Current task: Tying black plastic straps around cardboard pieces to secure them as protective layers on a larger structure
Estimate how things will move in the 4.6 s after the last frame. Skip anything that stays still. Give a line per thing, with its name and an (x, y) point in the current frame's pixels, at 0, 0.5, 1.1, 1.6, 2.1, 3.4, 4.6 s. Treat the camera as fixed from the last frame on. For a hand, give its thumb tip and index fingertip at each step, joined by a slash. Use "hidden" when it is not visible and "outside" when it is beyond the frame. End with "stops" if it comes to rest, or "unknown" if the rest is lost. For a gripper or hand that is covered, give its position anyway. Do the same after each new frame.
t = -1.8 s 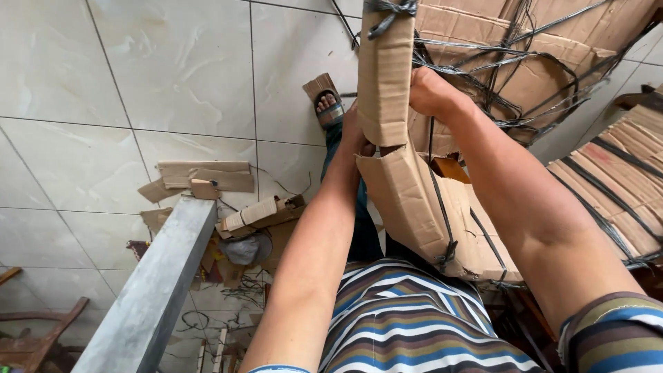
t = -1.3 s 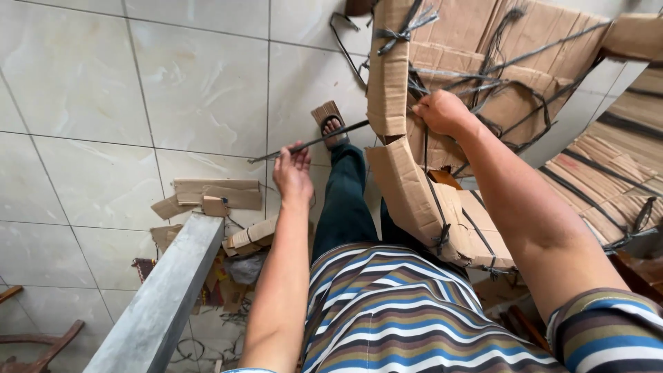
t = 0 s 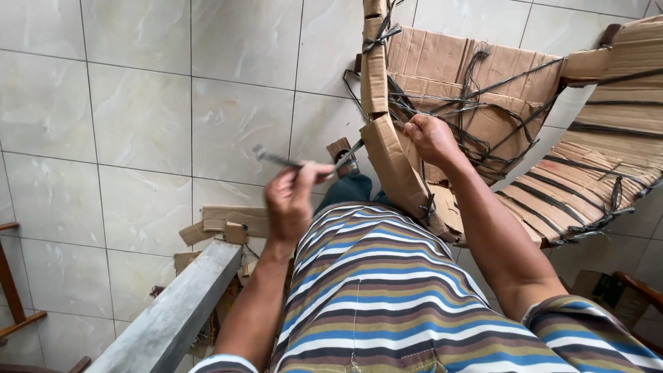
black plastic strap: (337, 164) (460, 60) (441, 86) (408, 112) (405, 116) (392, 115) (395, 116)
left hand: (314, 164)/(331, 170) (474, 80)/(475, 89) (430, 99)/(426, 89) (395, 123)/(390, 127) (396, 122)/(397, 124) (395, 108)/(394, 114) (392, 128)/(393, 130)
right hand: (407, 127)/(407, 134) (404, 135)/(399, 133) (398, 122)/(395, 124) (411, 135)/(408, 124) (436, 122)/(432, 106) (395, 113)/(387, 120) (406, 109)/(402, 99)

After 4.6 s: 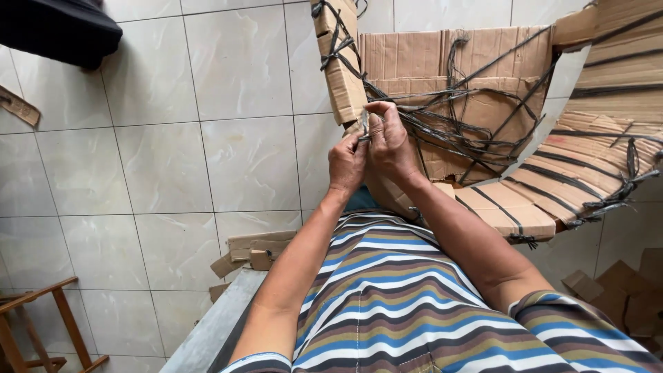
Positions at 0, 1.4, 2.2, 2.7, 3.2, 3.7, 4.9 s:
black plastic strap: (365, 124) (352, 136) (353, 134) (348, 143) (356, 148) (357, 143) (367, 121)
left hand: (366, 135)/(368, 138) (354, 131)/(364, 136) (349, 125)/(353, 138) (341, 117)/(347, 132) (366, 147)/(359, 155) (357, 145)/(352, 158) (366, 138)/(370, 135)
right hand: (370, 115)/(365, 107) (360, 126)/(353, 117) (362, 145)/(352, 117) (360, 146)/(362, 147) (361, 144)/(361, 143) (362, 140)/(363, 138) (375, 106)/(365, 103)

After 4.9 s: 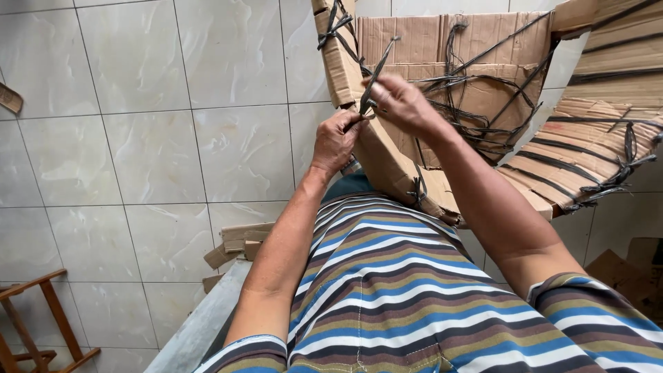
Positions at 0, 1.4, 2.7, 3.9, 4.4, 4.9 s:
black plastic strap: (366, 99) (352, 101) (362, 108) stops
left hand: (364, 119)/(368, 115) (357, 124)/(345, 97) (360, 125)/(356, 129) (349, 125)/(343, 117) (405, 127)/(399, 134) (403, 115)/(395, 125)
right hand: (375, 83)/(364, 81) (359, 117)/(356, 113) (359, 118)/(362, 121) (424, 111)/(421, 112) (441, 143)/(439, 144) (428, 143)/(427, 137)

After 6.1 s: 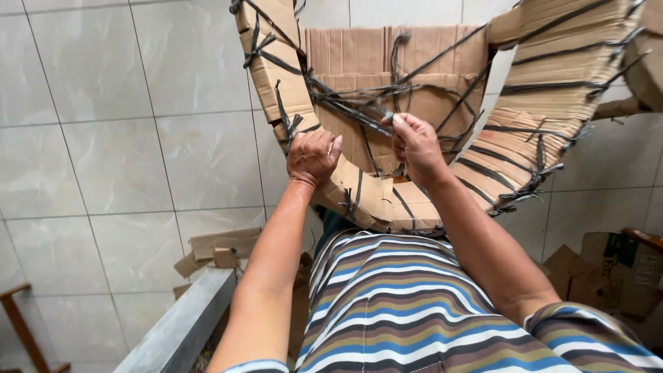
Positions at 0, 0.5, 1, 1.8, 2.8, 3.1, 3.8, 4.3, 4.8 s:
black plastic strap: (375, 112) (391, 164) (416, 170) (368, 194) (348, 159) (345, 153) (283, 191) (333, 160) (321, 166)
left hand: (340, 138)/(331, 144) (384, 165)/(393, 160) (343, 197)/(340, 211) (349, 194)/(349, 202) (333, 174)/(341, 174) (325, 153)/(340, 155) (220, 225)/(237, 219) (313, 163)/(324, 164) (302, 160)/(317, 161)
right hand: (396, 119)/(385, 122) (410, 153)/(400, 165) (533, 101)/(518, 111) (386, 194)/(378, 198) (343, 150)/(345, 151) (353, 156)/(357, 157) (352, 141)/(357, 149) (364, 155)/(367, 165) (345, 167)/(348, 171)

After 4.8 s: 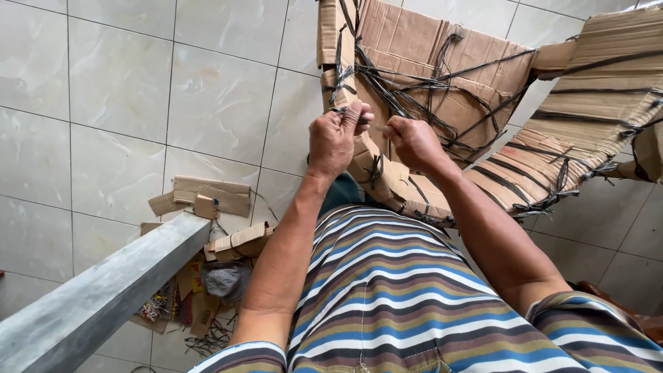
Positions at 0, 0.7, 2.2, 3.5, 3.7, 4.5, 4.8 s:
black plastic strap: (368, 120) (356, 118) (347, 124) (346, 136) (350, 133) (376, 129) (378, 129)
left hand: (360, 102)/(371, 111) (356, 96)/(362, 100) (353, 127)/(358, 134) (345, 139)/(342, 139) (353, 144)/(345, 140) (350, 126)/(354, 138) (364, 130)/(364, 128)
right hand: (385, 131)/(385, 137) (349, 121)/(355, 134) (347, 125)/(353, 122) (350, 137)/(348, 137) (351, 135)/(349, 137) (404, 131)/(404, 134) (399, 129)/(401, 137)

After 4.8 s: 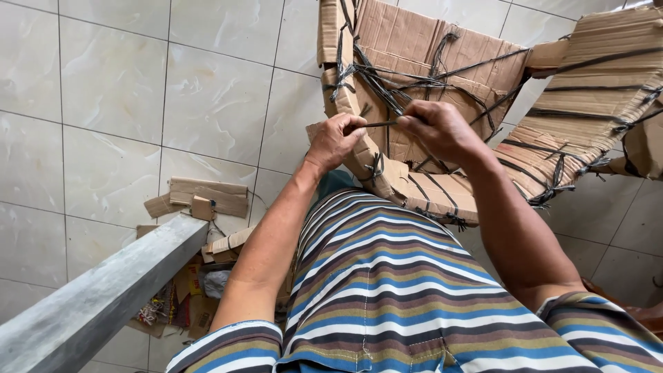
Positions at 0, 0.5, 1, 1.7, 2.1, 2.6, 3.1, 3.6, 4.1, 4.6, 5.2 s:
black plastic strap: (379, 124) (357, 107) (342, 106) (343, 104) (343, 108) (351, 122) (353, 125) (354, 123) (353, 123) (354, 129) (353, 130)
left hand: (365, 126)/(365, 123) (362, 123)/(363, 124) (351, 113)/(348, 112) (349, 127)/(343, 103) (348, 127)/(344, 102) (345, 123)/(345, 120) (356, 127)/(348, 124) (355, 130)/(347, 132) (348, 131)/(350, 127) (349, 130)/(351, 128) (349, 135)/(347, 134)
right hand: (401, 124)/(403, 131) (361, 119)/(357, 112) (358, 123)/(356, 120) (355, 118)/(354, 114) (353, 125)/(353, 120) (355, 123)/(352, 127) (353, 123)/(353, 126) (354, 121)/(354, 125) (356, 126)/(354, 133) stops

